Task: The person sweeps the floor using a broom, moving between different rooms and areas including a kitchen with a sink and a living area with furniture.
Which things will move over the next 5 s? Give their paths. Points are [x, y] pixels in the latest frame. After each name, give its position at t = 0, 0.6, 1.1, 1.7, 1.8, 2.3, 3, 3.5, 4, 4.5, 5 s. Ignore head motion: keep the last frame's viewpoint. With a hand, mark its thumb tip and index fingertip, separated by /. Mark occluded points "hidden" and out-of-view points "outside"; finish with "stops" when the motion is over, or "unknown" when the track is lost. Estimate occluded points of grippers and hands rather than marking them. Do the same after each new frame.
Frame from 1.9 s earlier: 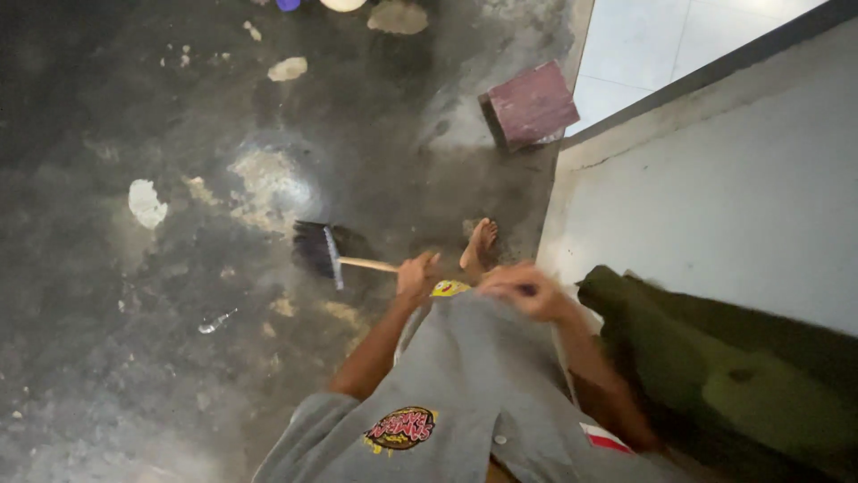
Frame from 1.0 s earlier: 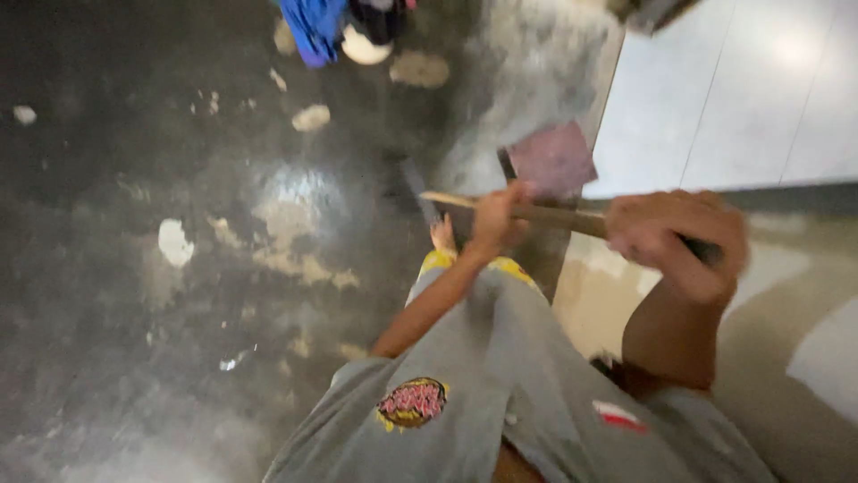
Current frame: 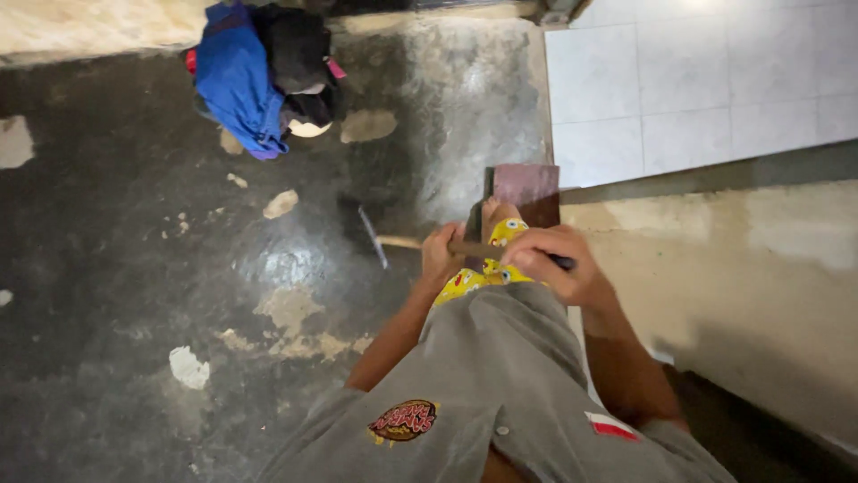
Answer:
broom with wooden handle and black bristles: [422, 244] [483, 165] [517, 159] [584, 206] [611, 173] [510, 207] [509, 143] outside [543, 49] [488, 199] [600, 239]
left hand: [464, 227]/[461, 232] [527, 175]/[522, 179] [521, 209]/[521, 197] [615, 239]/[621, 228] [627, 220]/[631, 211] [548, 222]/[543, 219] [539, 169]/[530, 160] [552, 66]/[546, 75] [561, 94]/[564, 85] [502, 217]/[496, 215] [591, 270]/[586, 277]
right hand: [519, 256]/[512, 260] [575, 278]/[568, 276] [473, 264]/[457, 253] [726, 270]/[717, 254] [647, 249]/[635, 231] [667, 210]/[657, 216] [654, 122]/[640, 129] [588, 31]/[572, 16] [715, 15]/[693, 23] [573, 252]/[565, 251] [578, 329]/[570, 316]

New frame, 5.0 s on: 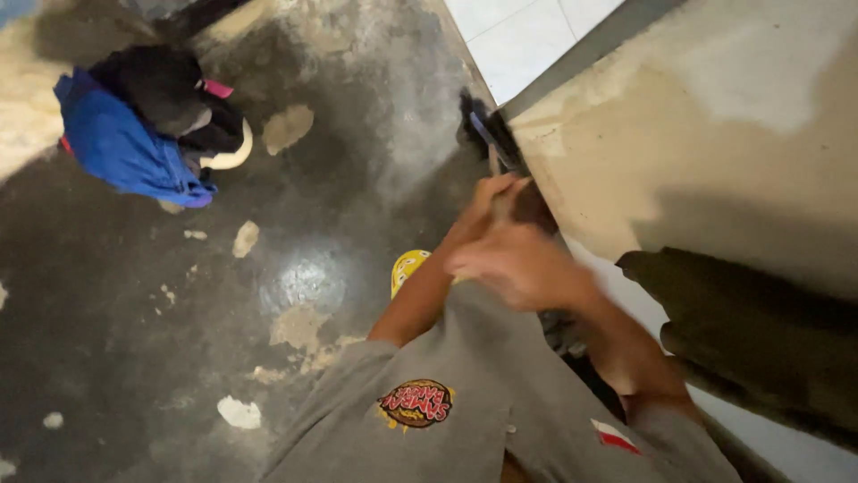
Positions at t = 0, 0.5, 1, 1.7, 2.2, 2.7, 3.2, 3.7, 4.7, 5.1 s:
broom with wooden handle and black bristles: [495, 168] [319, 288] [292, 141] outside [193, 182] [135, 90] [39, 234] [17, 340] outside outside
left hand: [517, 196]/[517, 204] [381, 270]/[375, 255] [358, 156]/[355, 157] [224, 5]/outside [240, 145]/[237, 151] [227, 75]/[217, 75] [124, 176]/[118, 178] [89, 272]/[93, 278] outside outside
right hand: [478, 284]/[466, 273] [413, 279]/[405, 277] [297, 249]/[275, 258] [83, 13]/[57, 15] [210, 84]/[217, 93] [111, 57]/[105, 76] outside outside outside outside

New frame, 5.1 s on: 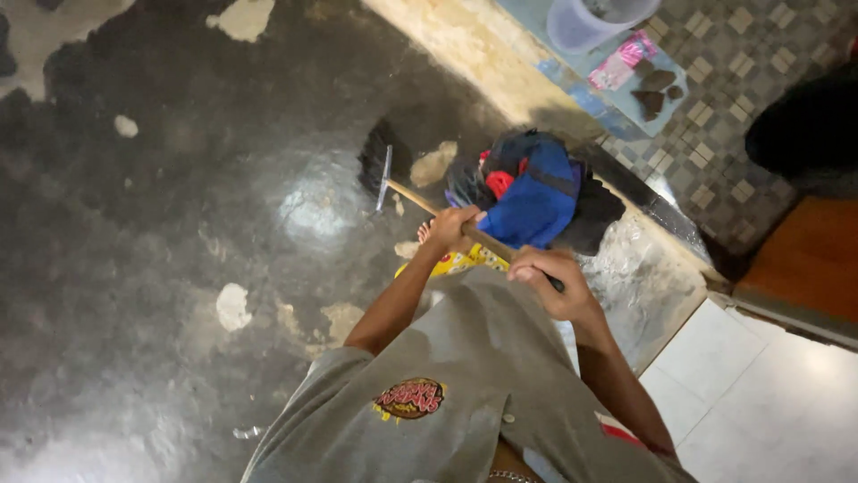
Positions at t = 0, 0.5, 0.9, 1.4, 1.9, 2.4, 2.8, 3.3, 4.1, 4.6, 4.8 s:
broom with wooden handle and black bristles: [436, 212] [523, 188] [494, 204] [548, 216] [400, 216] [453, 127] [332, 159] [366, 18] outside outside outside
left hand: [477, 231]/[476, 222] [564, 221]/[567, 217] [507, 227]/[508, 221] [570, 253]/[588, 239] [429, 228]/[429, 224] [499, 181]/[492, 156] [389, 159]/[384, 152] [418, 66]/[416, 58] [302, 15]/[301, 4] outside outside
right hand: [520, 273]/[517, 276] [626, 295]/[615, 293] [484, 302]/[471, 299] [740, 309]/[720, 303] [475, 294]/[469, 294] [464, 236]/[448, 227] [435, 155]/[428, 158] [406, 75]/[398, 79] [223, 11]/[224, 22] outside outside

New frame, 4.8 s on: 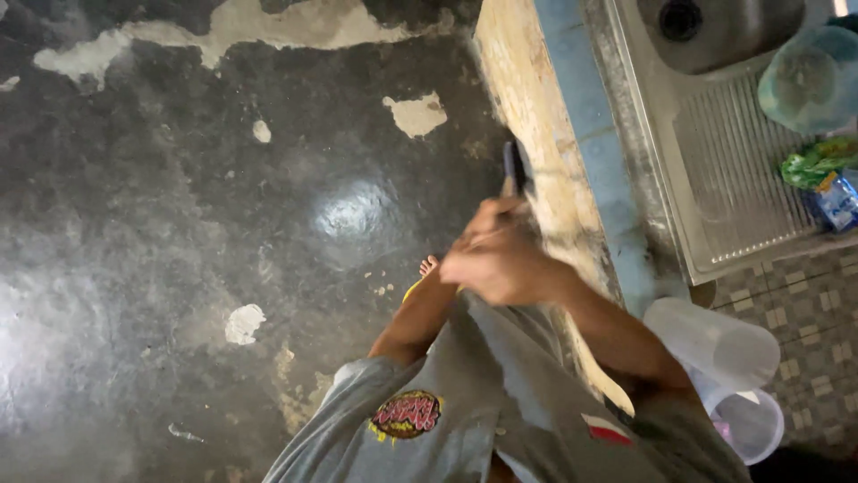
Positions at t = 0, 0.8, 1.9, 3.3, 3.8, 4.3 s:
broom with wooden handle and black bristles: [508, 195] [531, 32] [306, 3] outside outside outside
left hand: [530, 230]/[536, 203] [541, 81]/[546, 65] [372, 48]/[372, 41] outside outside outside
right hand: [474, 282]/[460, 278] [555, 80]/[541, 81] outside outside outside outside

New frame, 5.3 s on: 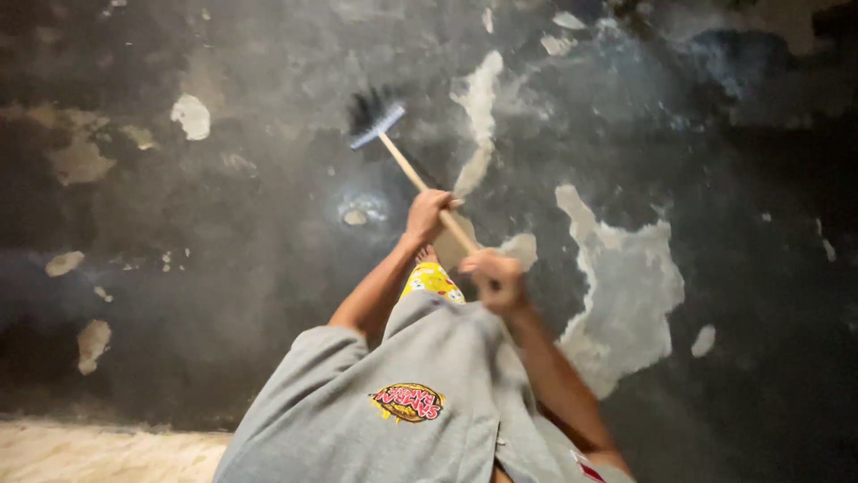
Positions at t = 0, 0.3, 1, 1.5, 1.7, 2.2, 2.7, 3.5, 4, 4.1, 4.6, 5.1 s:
broom with wooden handle and black bristles: [416, 181] [424, 184] [401, 155] [372, 126] [323, 139] [267, 301] [106, 297] outside outside outside outside outside
left hand: [451, 209]/[454, 204] [472, 202]/[469, 193] [440, 144]/[429, 124] [405, 136]/[397, 136] [369, 107]/[367, 116] [319, 258]/[313, 257] [164, 247]/[164, 246] [24, 248]/[33, 240] outside outside outside outside
right hand: [473, 266]/[471, 268] [469, 182]/[463, 187] outside [440, 185]/[437, 194] [383, 98]/[378, 102] [291, 289]/[297, 288] [56, 223]/[80, 215] outside outside outside outside outside

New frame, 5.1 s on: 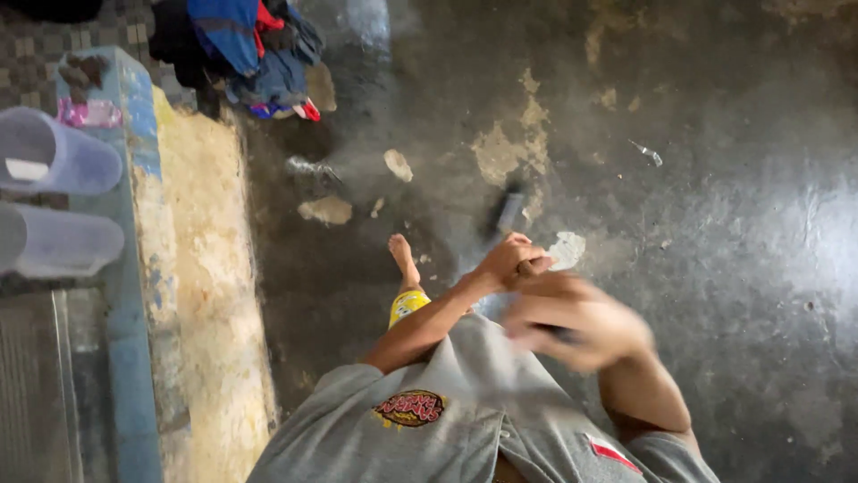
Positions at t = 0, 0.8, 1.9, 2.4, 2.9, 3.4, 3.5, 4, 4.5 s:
broom with wooden handle and black bristles: [511, 241] [517, 88] outside outside outside outside outside outside outside
left hand: [540, 266]/[532, 267] [529, 151]/[533, 142] outside outside outside outside outside outside outside
right hand: [522, 342]/[519, 333] [465, 116]/[462, 113] outside outside outside outside outside outside outside

